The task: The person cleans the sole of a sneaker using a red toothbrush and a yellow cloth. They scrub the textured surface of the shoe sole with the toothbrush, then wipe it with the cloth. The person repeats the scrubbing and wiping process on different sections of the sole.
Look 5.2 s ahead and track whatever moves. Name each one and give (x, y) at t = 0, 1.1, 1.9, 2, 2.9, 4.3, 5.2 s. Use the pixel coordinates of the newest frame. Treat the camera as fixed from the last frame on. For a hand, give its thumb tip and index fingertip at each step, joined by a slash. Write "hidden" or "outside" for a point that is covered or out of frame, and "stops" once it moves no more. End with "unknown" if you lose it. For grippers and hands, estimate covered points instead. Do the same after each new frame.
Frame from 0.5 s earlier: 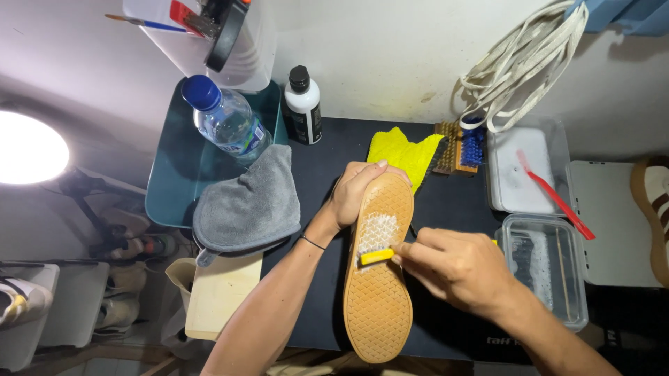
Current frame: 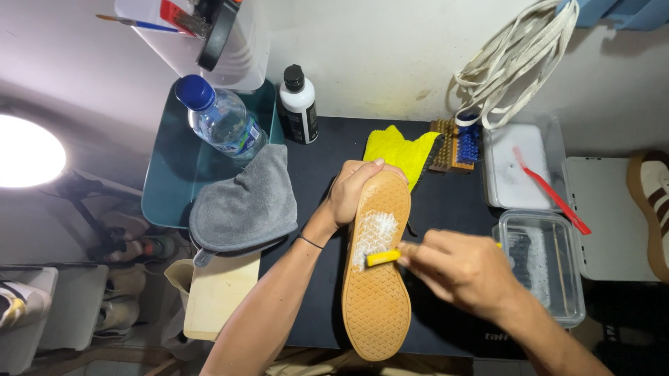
yellow scrubbing brush: (389, 256) (408, 240) (390, 268) (406, 237) (391, 255) (403, 233) (375, 247)
left hand: (392, 152)/(390, 191) (380, 160)/(403, 184) (379, 162)/(402, 186) (393, 155)/(391, 195) (397, 159)/(395, 199) (381, 164)/(404, 189) (361, 158)/(392, 180)
right hand: (407, 258)/(410, 260) (422, 248)/(426, 241) (405, 271)/(404, 263) (422, 243)/(418, 244) (405, 262)/(409, 266) (417, 245)/(419, 228) (400, 255)/(390, 242)

